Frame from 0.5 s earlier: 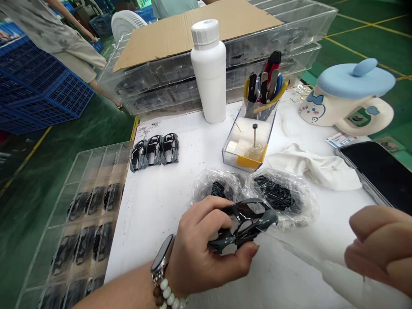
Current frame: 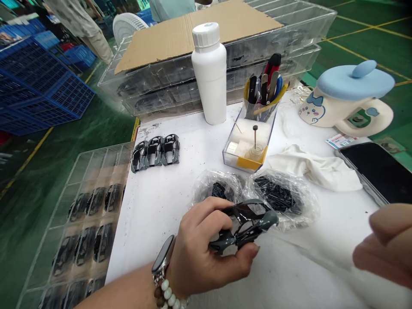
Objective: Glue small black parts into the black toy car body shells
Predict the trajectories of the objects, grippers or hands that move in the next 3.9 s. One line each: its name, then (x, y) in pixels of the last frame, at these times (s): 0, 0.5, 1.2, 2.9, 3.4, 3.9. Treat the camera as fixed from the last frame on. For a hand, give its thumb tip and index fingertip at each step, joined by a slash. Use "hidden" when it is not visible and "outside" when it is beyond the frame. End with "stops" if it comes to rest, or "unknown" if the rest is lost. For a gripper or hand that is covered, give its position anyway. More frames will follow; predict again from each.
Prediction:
left hand: (250, 245)/(234, 238) (242, 237)/(232, 237) (244, 241)/(230, 241) (248, 241)/(232, 236) (247, 242)/(232, 237) (240, 237)/(230, 238)

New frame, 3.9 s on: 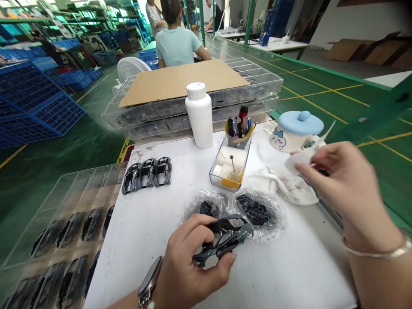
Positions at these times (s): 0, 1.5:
black toy car body shell: (222, 239) (214, 233)
translucent glue squeeze bottle: (301, 160) (277, 161)
left hand: (224, 249)/(216, 250) (217, 243)/(206, 245)
right hand: (291, 165)/(311, 158) (264, 202)/(266, 209)

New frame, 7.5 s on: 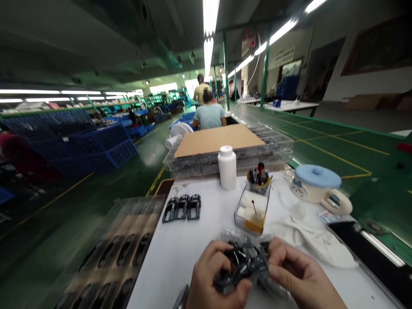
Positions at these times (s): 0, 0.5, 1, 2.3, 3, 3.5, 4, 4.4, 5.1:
black toy car body shell: (241, 264) (245, 263) (245, 264) (223, 253) (229, 255) (231, 257) (236, 256) (239, 258) (241, 260)
small thin black part: hidden hidden hidden hidden hidden (280, 258) (268, 269) (264, 271) (256, 271)
left hand: (246, 284)/(232, 282) (250, 281)/(236, 276) (251, 281)/(237, 276) (226, 264)/(217, 267) (230, 267)/(223, 270) (233, 267)/(225, 269) (243, 269)/(231, 267) (244, 271)/(233, 270) (246, 273)/(236, 272)

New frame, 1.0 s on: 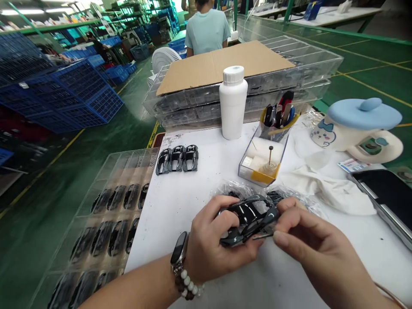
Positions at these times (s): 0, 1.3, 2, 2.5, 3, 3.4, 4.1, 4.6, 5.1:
black toy car body shell: (250, 221) (224, 213) (231, 214) (234, 215) (240, 214) (243, 215) (246, 217) (226, 207) (226, 209)
small thin black part: hidden hidden hidden (293, 212) (283, 229) (279, 233) (269, 234) hidden hidden
left hand: (256, 237)/(240, 233) (227, 225)/(215, 231) (232, 226)/(223, 232) (235, 226)/(225, 231) (247, 226)/(233, 226) (248, 228)/(235, 229) (251, 230)/(239, 231) (231, 215)/(217, 219) (229, 218)/(216, 224)
right hand: (276, 231)/(283, 235) (271, 210)/(268, 197) (282, 207)/(285, 214) (305, 215)/(303, 221) (290, 230)/(282, 232) (289, 236)/(284, 226) (283, 239)/(289, 235) (273, 214)/(266, 211) (239, 212)/(242, 216)

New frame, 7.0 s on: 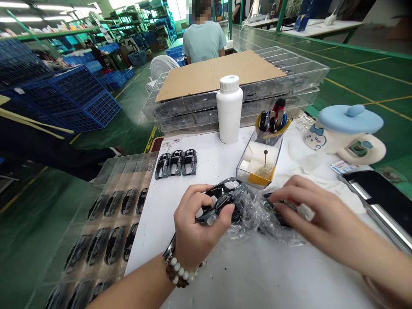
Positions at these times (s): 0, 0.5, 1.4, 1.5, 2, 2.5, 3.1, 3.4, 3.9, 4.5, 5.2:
black toy car body shell: (218, 201) (212, 196) (222, 201) (222, 202) (222, 201) (226, 203) (229, 205) (232, 210) (237, 217) (238, 218) (241, 219)
small thin black part: hidden hidden (257, 222) (258, 227) (262, 211) (259, 216) (263, 223) (256, 224) (249, 240) (248, 235) (250, 234)
left hand: (226, 205)/(215, 212) (215, 199)/(206, 209) (226, 206)/(215, 213) (225, 206)/(214, 212) (226, 206)/(215, 211) (230, 211)/(219, 214) (235, 215)/(222, 217) (240, 220)/(225, 220) (250, 230)/(229, 229) (248, 231)/(231, 230) (248, 234)/(235, 231)
right hand: (278, 207)/(270, 205) (232, 212)/(232, 215) (261, 214)/(266, 221) (260, 217)/(267, 224) (266, 215)/(267, 206) (267, 223)/(262, 214) (269, 220)/(268, 206) (265, 225)/(273, 223) (254, 240)/(263, 234) (253, 234)/(263, 233) (253, 231)/(264, 231)

